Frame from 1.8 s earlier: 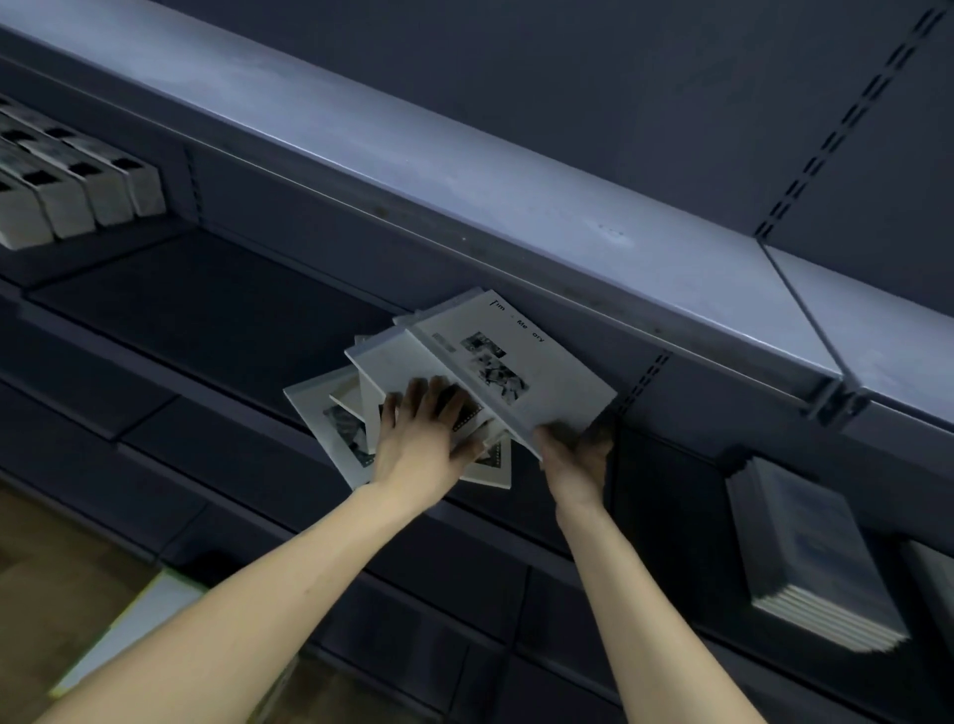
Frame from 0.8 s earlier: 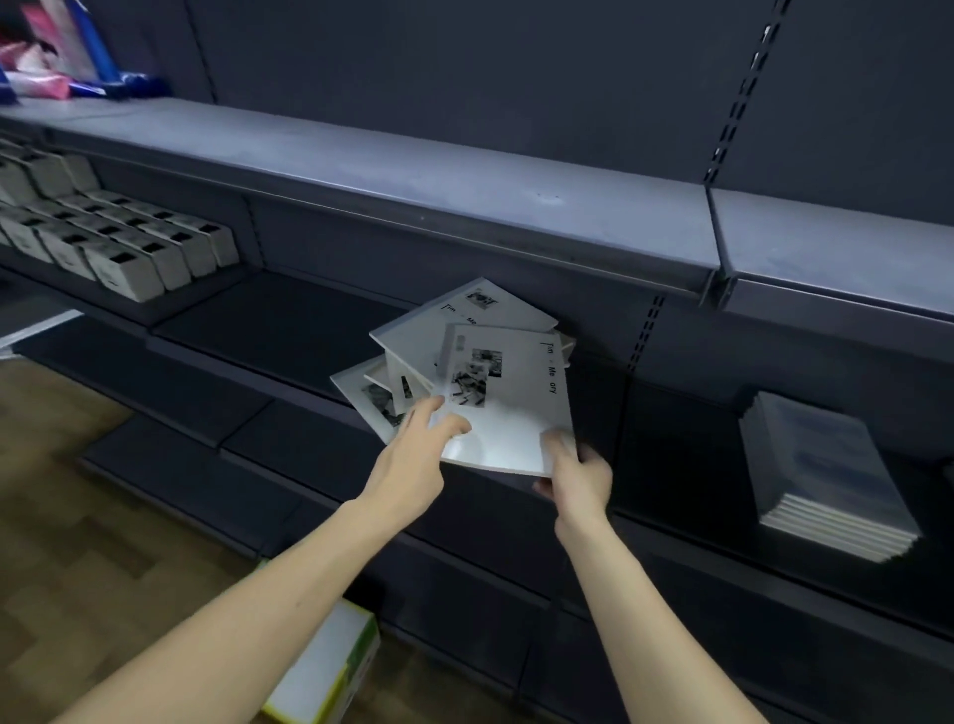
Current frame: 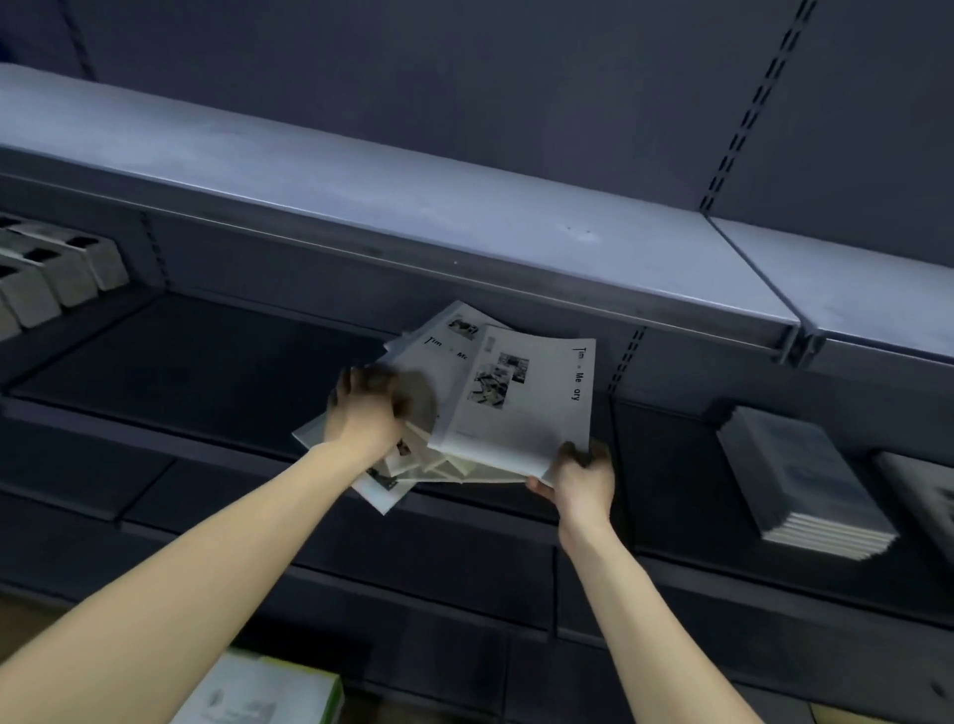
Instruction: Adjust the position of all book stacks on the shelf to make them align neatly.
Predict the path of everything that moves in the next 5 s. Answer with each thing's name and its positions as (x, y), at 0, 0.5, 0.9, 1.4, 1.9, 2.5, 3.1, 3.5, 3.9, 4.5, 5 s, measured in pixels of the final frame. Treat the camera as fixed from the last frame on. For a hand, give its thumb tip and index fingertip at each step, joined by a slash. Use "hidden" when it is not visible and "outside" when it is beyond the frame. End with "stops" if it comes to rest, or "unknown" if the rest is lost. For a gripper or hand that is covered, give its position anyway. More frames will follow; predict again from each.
white notebook with photo collage: (519, 403) (522, 400) (491, 407) (487, 423) (463, 433) (463, 461) (475, 455) (490, 458) (539, 480) (722, 560) (893, 622)
white Time Memory notebook with small photo: (435, 355) (420, 381) (408, 389) (414, 401) hidden hidden hidden hidden hidden hidden hidden
left hand: (403, 398)/(381, 367) (390, 418)/(390, 387) (391, 441)/(402, 407) (395, 468)/(392, 423) (400, 436)/(394, 468) (427, 450)/(410, 438) (420, 434)/(409, 426) (444, 437)/(428, 418) (509, 467)/(490, 432) (671, 534)/(657, 491) (829, 580)/(853, 547)
right hand: (566, 447)/(573, 428) (561, 449)/(571, 438) (542, 449)/(548, 430) (544, 468)/(546, 441) (521, 470)/(522, 437) (514, 478)/(525, 465) (514, 485)/(528, 462) (547, 470)/(547, 452) (599, 506)/(593, 487) (800, 600)/(789, 577) outside/(948, 645)

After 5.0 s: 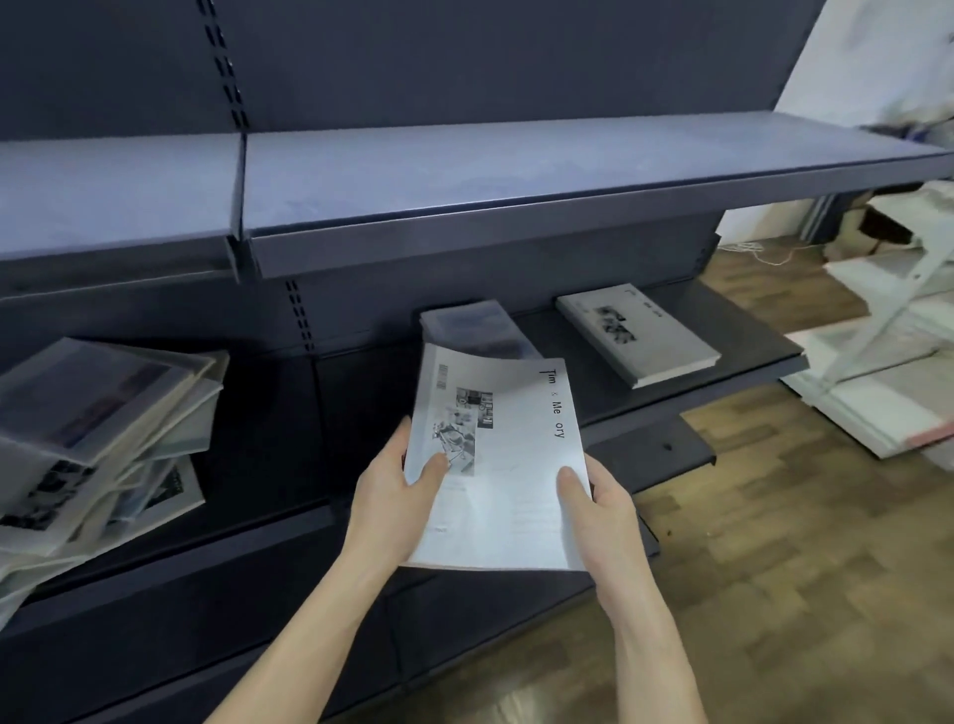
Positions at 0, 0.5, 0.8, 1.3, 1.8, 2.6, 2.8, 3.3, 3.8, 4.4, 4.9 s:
white notebook with photo collage: (496, 460) (600, 438) (638, 418) (660, 376) (636, 340) (617, 343) (622, 340) (616, 338) (626, 330) (634, 326) (634, 326)
left hand: (442, 453)/(443, 415) (548, 409)/(553, 370) (603, 390)/(611, 360) (667, 362)/(629, 339) (693, 347)/(630, 312) (679, 350)/(618, 327) (702, 373)/(622, 331) (679, 378)/(620, 327) (666, 365)/(624, 327) (579, 430)/(532, 408) (383, 599)/(323, 578)
right hand: (566, 472)/(543, 452) (664, 456)/(642, 445) (708, 441)/(689, 419) (763, 375)/(741, 346) (718, 331)/(704, 313) (692, 334)/(687, 326) (699, 350)/(690, 311) (692, 374)/(680, 314) (681, 354)/(665, 311) (591, 411)/(558, 380) (414, 563)/(377, 542)

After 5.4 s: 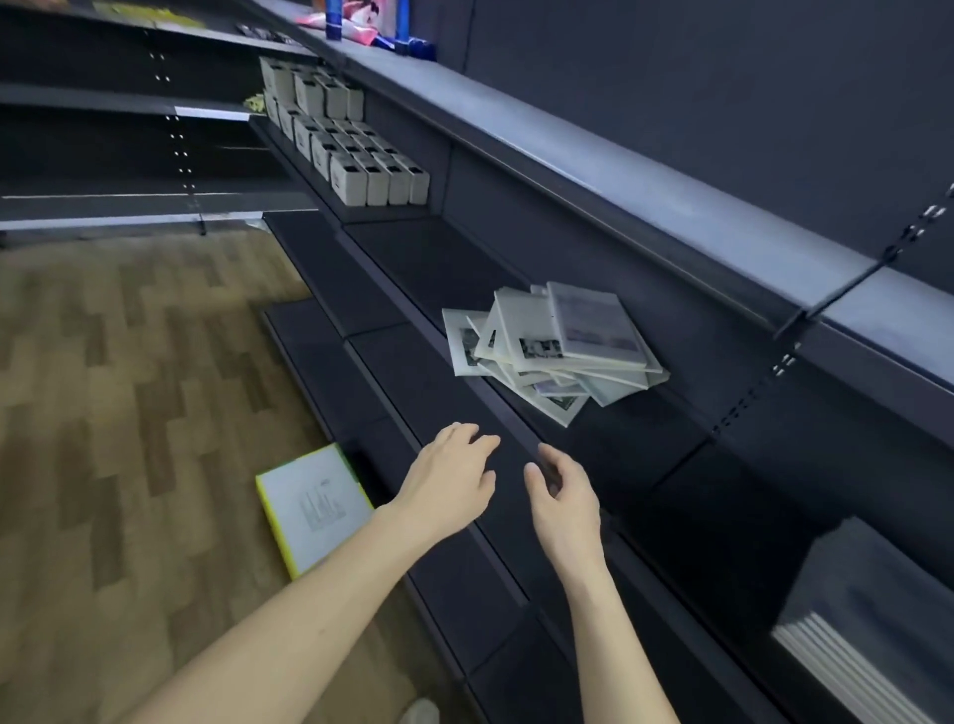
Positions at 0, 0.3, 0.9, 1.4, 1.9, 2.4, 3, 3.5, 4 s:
small notebook with purple landscape cover: (596, 324) (596, 324) (595, 323) (566, 338) (584, 364) (587, 369) (598, 390) (685, 473) (796, 604)
left hand: (490, 461)/(495, 423) (497, 393)/(507, 364) (524, 345)/(535, 334) (507, 350)/(537, 324) (508, 353)/(542, 317) (505, 367)/(536, 330) (518, 357)/(558, 342) (584, 418)/(623, 399) (681, 533)/(723, 510)
right hand: (532, 465)/(539, 440) (543, 374)/(554, 353) (565, 343)/(591, 328) (549, 333)/(572, 348) (564, 360)/(569, 380) (585, 376)/(586, 378) (595, 398)/(615, 385) (691, 504)/(710, 483) (860, 691)/(873, 655)

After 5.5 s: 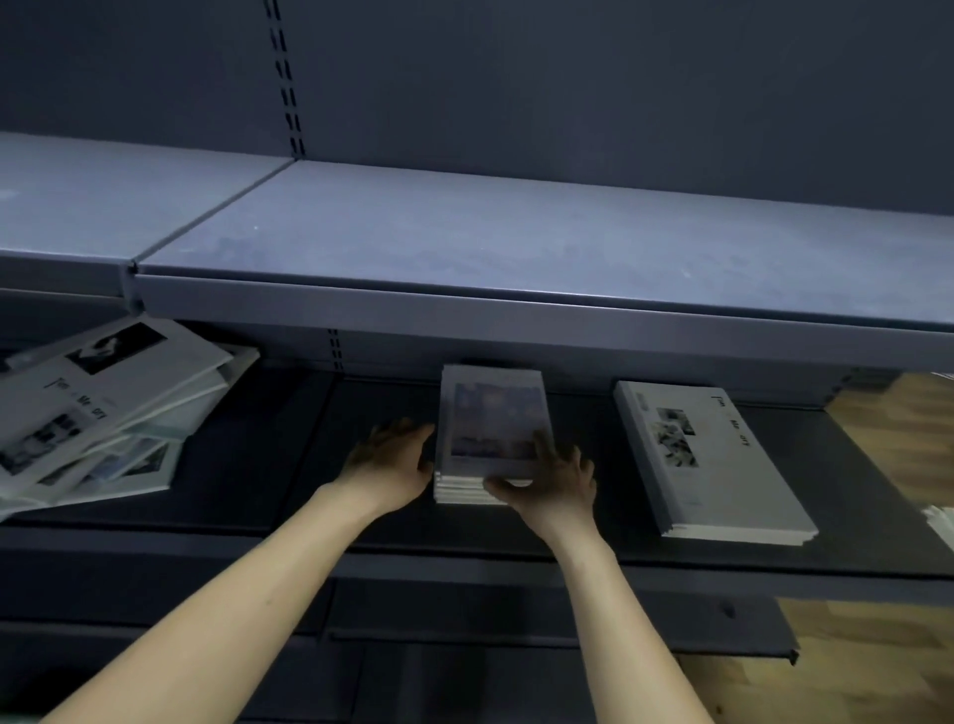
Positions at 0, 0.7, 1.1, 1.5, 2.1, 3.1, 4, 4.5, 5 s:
white Time Memory notebook with black photo: (89, 396) (89, 396) (89, 396) (89, 396) (89, 396) (136, 394) (160, 424) (277, 457) (456, 519)
left hand: (433, 457)/(434, 416) (435, 461)/(430, 421) (372, 474)/(369, 430) (211, 504)/(207, 457) outside outside outside (112, 493)/(141, 446) (320, 547)/(343, 476)
right hand: (488, 474)/(539, 426) (486, 473)/(529, 418) (379, 475)/(405, 424) (231, 483)/(265, 435) outside/(15, 467) (89, 437)/(132, 377) (125, 472)/(147, 444) (266, 531)/(298, 481) (492, 642)/(493, 574)

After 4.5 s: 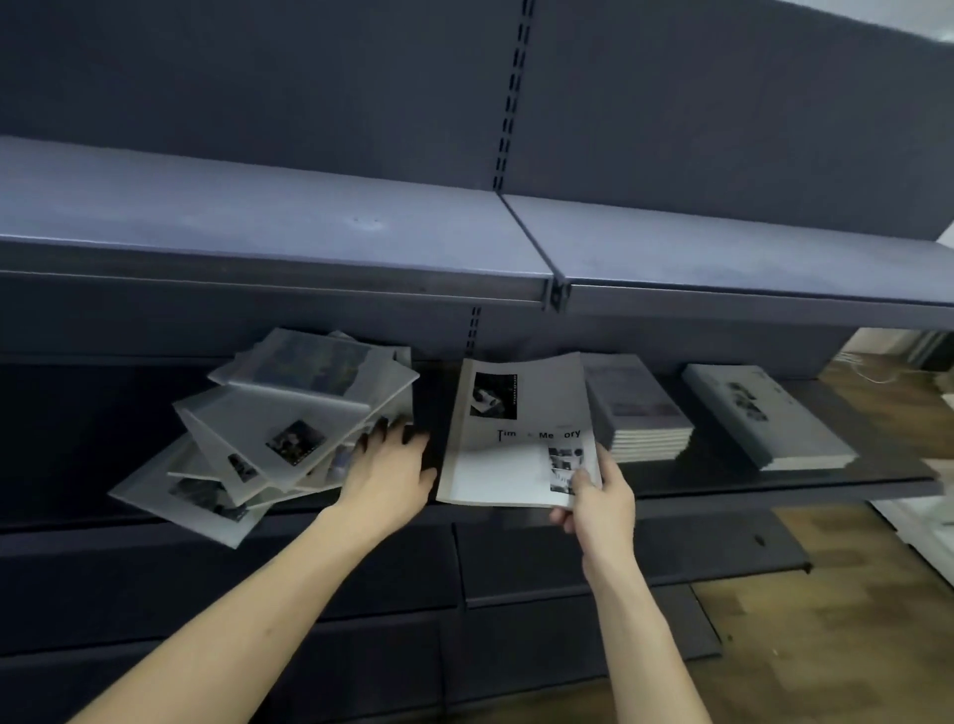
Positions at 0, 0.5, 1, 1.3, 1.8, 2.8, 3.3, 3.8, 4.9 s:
white Time Memory notebook with black photo: (519, 431) (676, 457) (789, 497) (792, 478) (754, 446) (726, 424) (717, 422) (712, 420) (726, 402)
left hand: (431, 464)/(427, 428) (612, 484)/(605, 435) (742, 508)/(732, 463) (754, 474)/(745, 433) (744, 429)/(737, 395) (773, 439)/(747, 412) (771, 432)/(743, 408) (776, 435)/(747, 414) (641, 523)/(598, 488)
right hand: (582, 474)/(587, 439) (776, 519)/(764, 478) (920, 569)/(910, 528) (913, 536)/(903, 498) (859, 467)/(854, 445) (835, 456)/(834, 431) (835, 462)/(805, 420) (820, 459)/(813, 416) (676, 502)/(645, 463)

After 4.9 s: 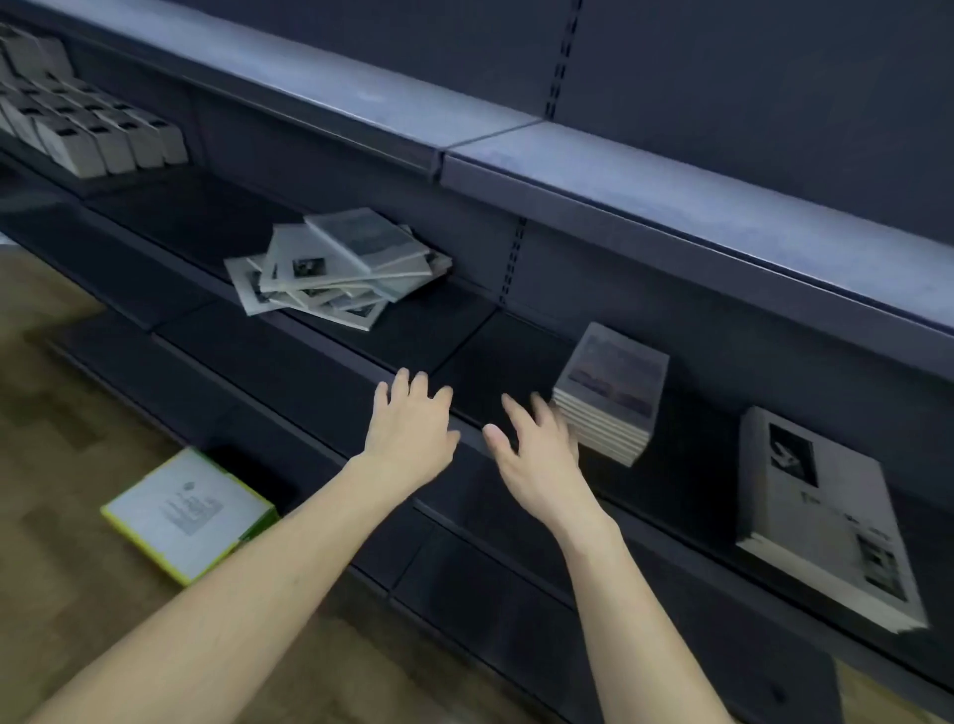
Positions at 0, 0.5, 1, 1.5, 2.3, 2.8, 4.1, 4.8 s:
small notebook with starry sky cover: (367, 239) (367, 239) (367, 239) (373, 245) (373, 275) (374, 295) (555, 435) (591, 410)
left hand: (458, 426)/(446, 382) (312, 389)/(304, 349) (279, 315)/(276, 284) (277, 285)/(279, 247) (277, 272)/(290, 245) (266, 274)/(301, 251) (441, 402)/(478, 383) (499, 390)/(532, 368)
right hand: (492, 421)/(506, 388) (334, 386)/(359, 358) (304, 291)/(325, 269) (350, 264)/(366, 247) (332, 273)/(385, 272) (349, 295)/(364, 299) (550, 466)/(585, 452) (607, 407)/(629, 415)

